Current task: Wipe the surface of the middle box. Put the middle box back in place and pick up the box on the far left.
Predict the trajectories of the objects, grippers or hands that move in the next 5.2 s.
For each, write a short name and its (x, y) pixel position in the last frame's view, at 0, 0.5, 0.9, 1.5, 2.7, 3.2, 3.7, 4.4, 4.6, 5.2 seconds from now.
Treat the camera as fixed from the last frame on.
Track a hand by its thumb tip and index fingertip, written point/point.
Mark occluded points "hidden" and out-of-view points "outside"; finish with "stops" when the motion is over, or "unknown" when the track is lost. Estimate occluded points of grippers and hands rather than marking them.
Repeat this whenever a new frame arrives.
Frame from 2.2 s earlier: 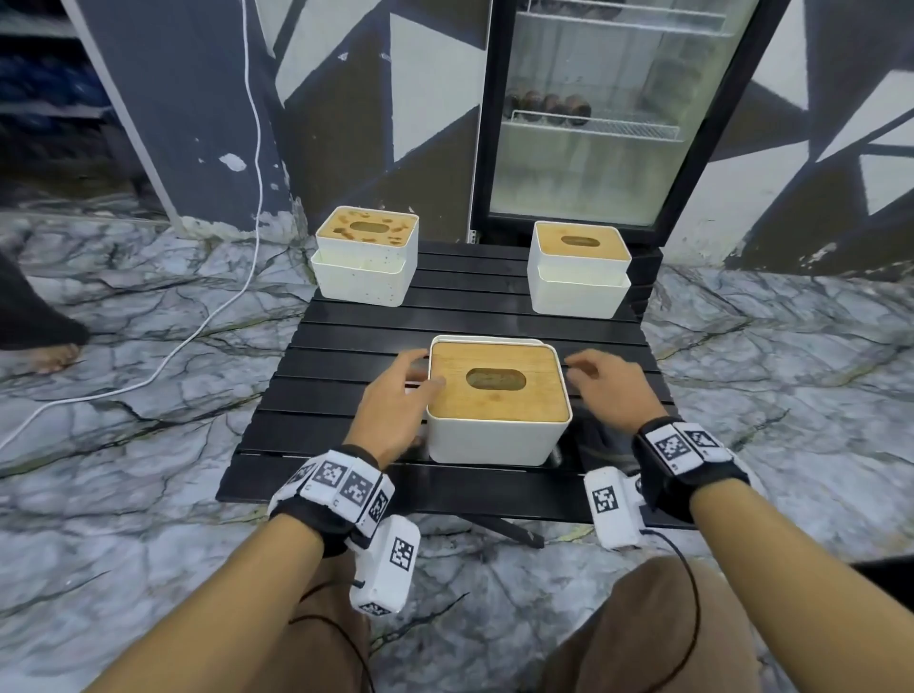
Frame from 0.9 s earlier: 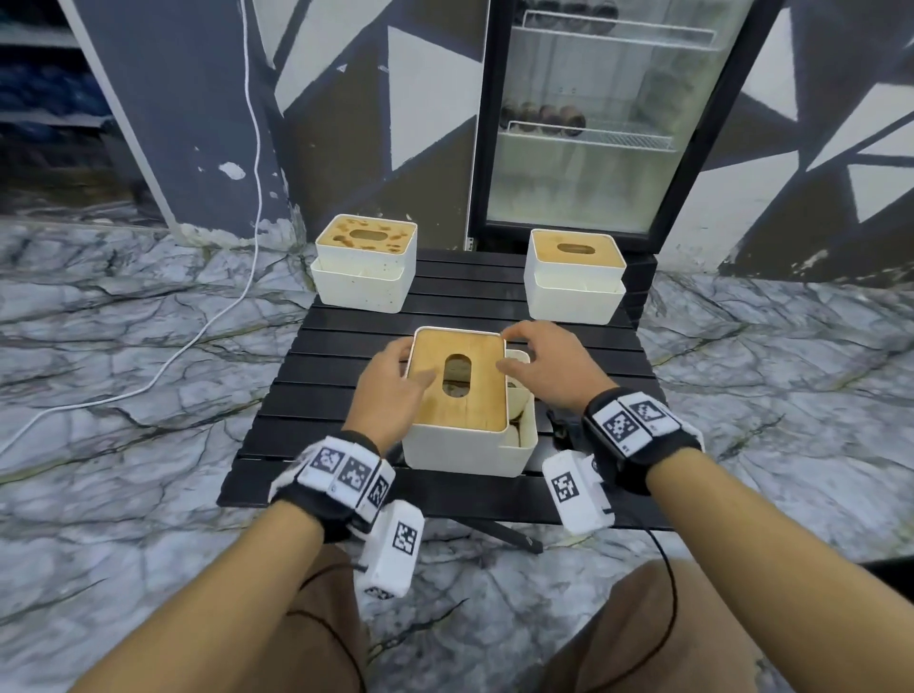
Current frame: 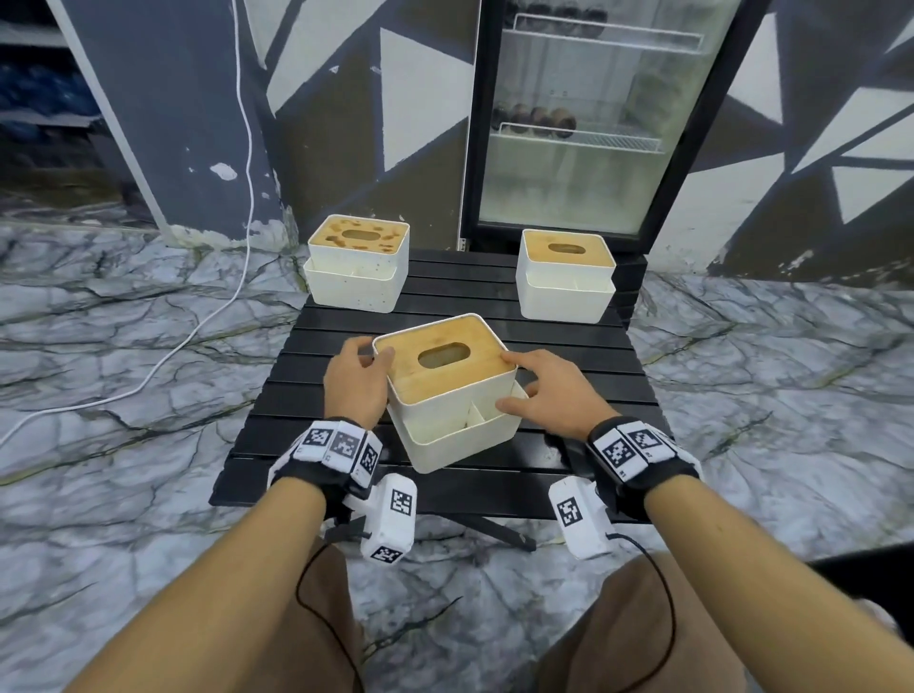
white tissue box with plain wooden lid: (450, 389) (446, 389) (447, 375) (463, 314) (466, 270) stops
left hand: (391, 344)/(382, 339) (420, 433)/(393, 369) (417, 419)/(400, 372) (431, 342)/(421, 301) (438, 286)/(430, 255) (438, 281)/(428, 249) (434, 283)/(418, 250) (347, 262)/(334, 233) (338, 267)/(314, 228) (325, 283)/(310, 237)
right hand: (497, 403)/(503, 353) (494, 431)/(503, 366) (493, 415)/(502, 363) (499, 343)/(506, 302) (503, 292)/(506, 258) (504, 287)/(507, 256) (494, 288)/(504, 262) (398, 268)/(407, 242) (381, 272)/(397, 241) (375, 283)/(390, 243)

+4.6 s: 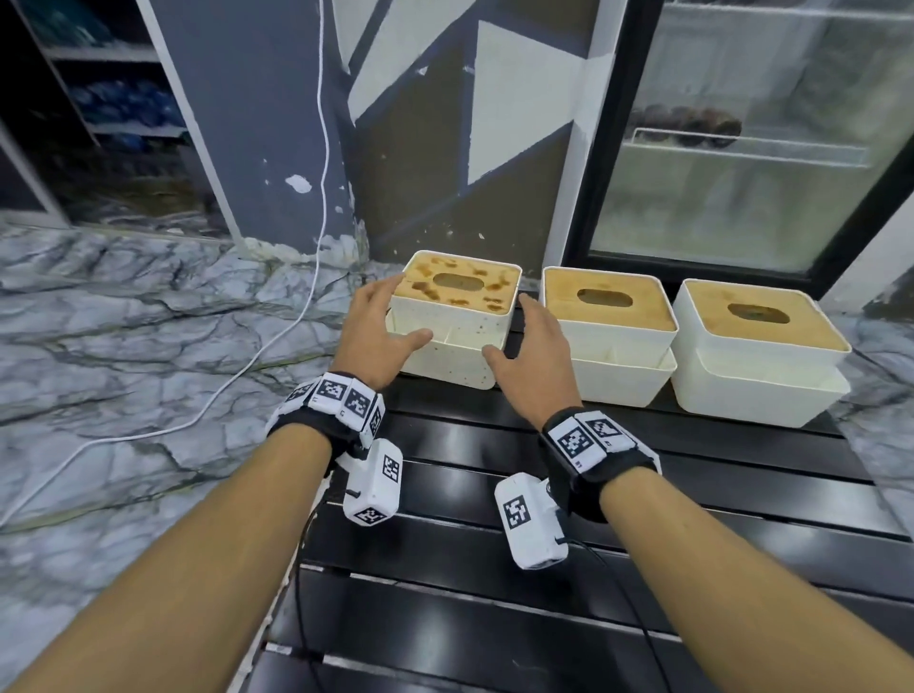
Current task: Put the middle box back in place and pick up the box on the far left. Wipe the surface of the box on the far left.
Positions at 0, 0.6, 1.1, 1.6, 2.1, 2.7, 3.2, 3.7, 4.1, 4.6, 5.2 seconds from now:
speckled white tissue box with wooden lid: (454, 316) (452, 320) (462, 353) (559, 494) (631, 570) (647, 600) (649, 601) (639, 586) (634, 568) (631, 568) (636, 577)
dark grey cloth: (862, 689) (862, 689) (862, 689) (862, 689) (862, 689) (826, 659) (798, 636) (761, 553) (688, 565) (653, 473) (669, 494)
left hand: (429, 331)/(400, 275) (408, 348)/(393, 284) (406, 393)/(389, 323) (491, 560)/(473, 454) (570, 666)/(556, 558) (575, 678)/(563, 595) (547, 593)/(516, 527) (574, 513)/(532, 458) (605, 506)/(565, 457) (592, 502)/(551, 444) (594, 511)/(566, 462)
right hand: (489, 345)/(514, 299) (477, 355)/(501, 298) (507, 399)/(528, 332) (654, 599)/(672, 492) outside/(763, 577) (809, 666)/(815, 603) outside/(822, 627) (798, 599)/(778, 512) (723, 609)/(713, 537) (702, 494)/(668, 434) (710, 526)/(685, 465)

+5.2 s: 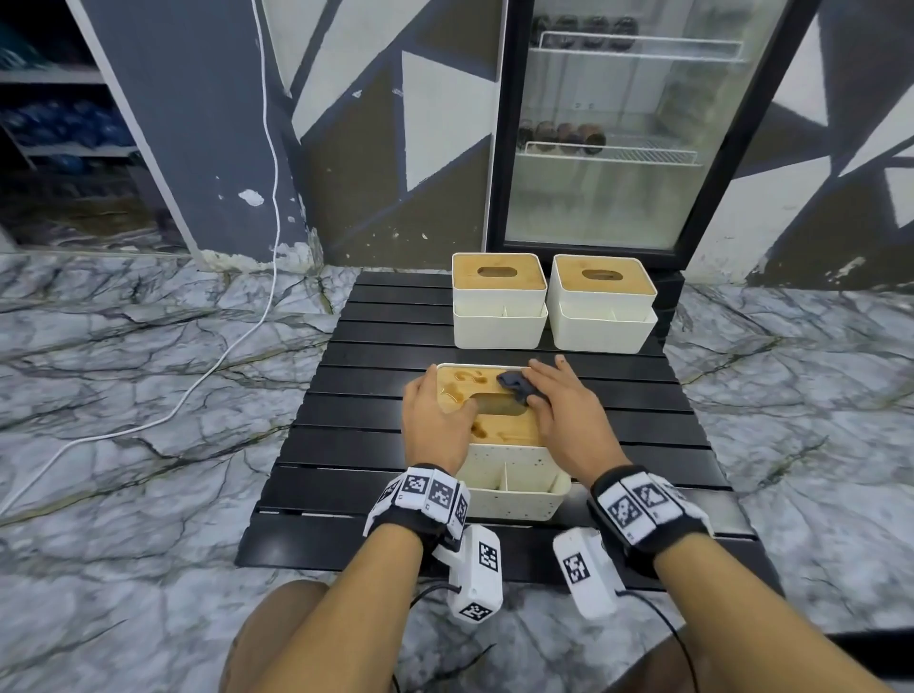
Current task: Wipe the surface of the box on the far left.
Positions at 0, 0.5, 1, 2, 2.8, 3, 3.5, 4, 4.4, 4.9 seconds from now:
dark grey cloth: (517, 384) (521, 410) (513, 372) (525, 382) (516, 442) (515, 453) (516, 417) stops
left hand: (469, 397)/(452, 372) (468, 397)/(452, 370) (468, 395)/(444, 366) (469, 392)/(439, 364) (482, 427)/(430, 385) (484, 426)/(442, 374) stops
right hand: (534, 395)/(524, 364) (536, 429)/(528, 389) (529, 383)/(520, 350) (532, 391)/(522, 361) (529, 452)/(519, 428) (533, 469)/(512, 433) (523, 424)/(518, 396) stops

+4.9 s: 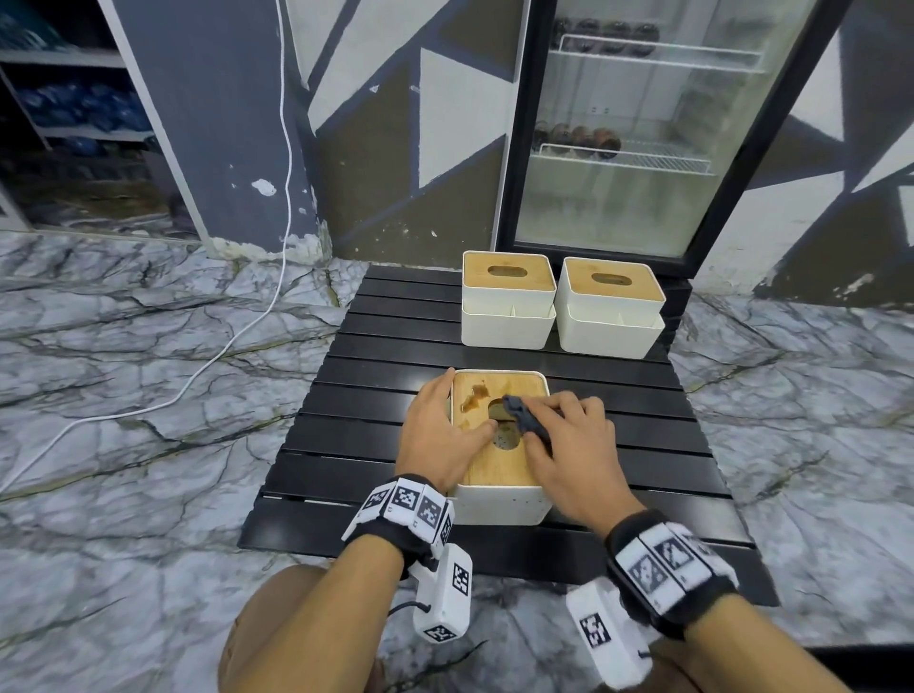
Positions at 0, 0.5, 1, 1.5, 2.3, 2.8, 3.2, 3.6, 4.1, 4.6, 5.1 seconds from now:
dark grey cloth: (524, 417) (523, 419) (526, 385) (552, 405) (540, 466) (535, 414) (538, 459) (536, 408) (533, 450) (533, 403) (541, 417)
left hand: (491, 418)/(450, 368) (490, 418)/(448, 367) (493, 416)/(452, 363) (485, 420)/(444, 370) (475, 418)/(446, 377) (473, 416)/(446, 379) (472, 416)/(444, 379) (472, 416)/(443, 378) (470, 416)/(442, 377) (469, 413)/(445, 375) (452, 421)/(418, 401)
right hand: (529, 425)/(522, 394) (528, 430)/(520, 397) (524, 391)/(515, 365) (547, 401)/(548, 399) (546, 471)/(534, 445) (542, 421)/(530, 397) (545, 466)/(529, 440) (543, 411)/(533, 389) (545, 463)/(534, 425) (538, 410)/(526, 379) (538, 415)/(540, 396)

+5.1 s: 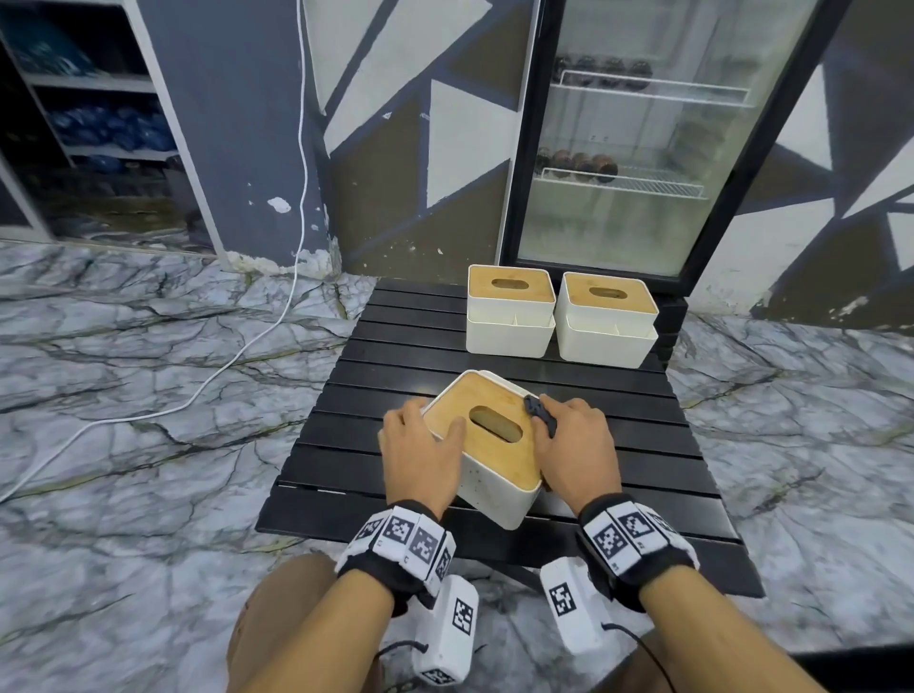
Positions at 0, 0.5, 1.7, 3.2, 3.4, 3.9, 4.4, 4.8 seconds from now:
speckled white tissue box with wooden lid: (488, 444) (498, 452) (505, 458) (503, 458) (498, 461) (494, 460) stops
dark grey cloth: (540, 414) (534, 455) (513, 406) (527, 401) (541, 421) (570, 433) (621, 523) (621, 523)
left hand: (457, 415)/(426, 398) (484, 416)/(431, 378) (491, 418)/(447, 377) (488, 415)/(460, 370) (487, 413)/(462, 369) (483, 422)/(471, 389) (529, 489)/(507, 436) (526, 528)/(511, 446)
right hand: (537, 412)/(539, 395) (527, 461)/(524, 440) (524, 418)/(509, 385) (525, 401)/(511, 390) (525, 409)/(515, 392) (557, 401)/(551, 385) (589, 449)/(595, 426) (533, 461)/(525, 409)

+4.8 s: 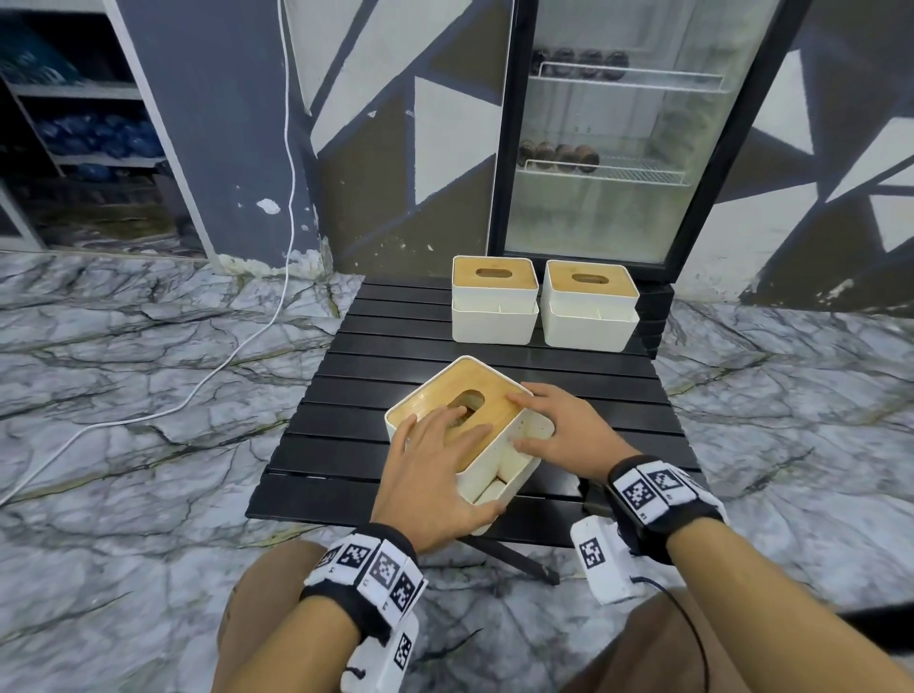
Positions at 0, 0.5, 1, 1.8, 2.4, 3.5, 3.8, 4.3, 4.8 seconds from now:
speckled white tissue box with wooden lid: (471, 437) (478, 420) (479, 423) (483, 422) (478, 414) (480, 402) (480, 404) (480, 402) (490, 406)
dark grey cloth: (597, 500) hidden hidden (597, 460) (587, 460) (506, 393) (507, 349) (500, 390) (515, 341)
left hand: (506, 501)/(492, 425) (457, 469)/(463, 413) (467, 466)/(458, 421) (492, 434)/(508, 397) (548, 406)/(529, 384) (460, 333)/(476, 323) (459, 333)/(476, 320) (453, 338)/(473, 322) (462, 339)/(479, 323)
right hand: (514, 440)/(507, 391) (510, 448)/(524, 396) (527, 470)/(532, 413) (587, 458)/(598, 432) (596, 460)/(588, 443) (504, 405)/(507, 369) (510, 358)/(509, 332) (499, 408)/(501, 367) (517, 350)/(507, 342)

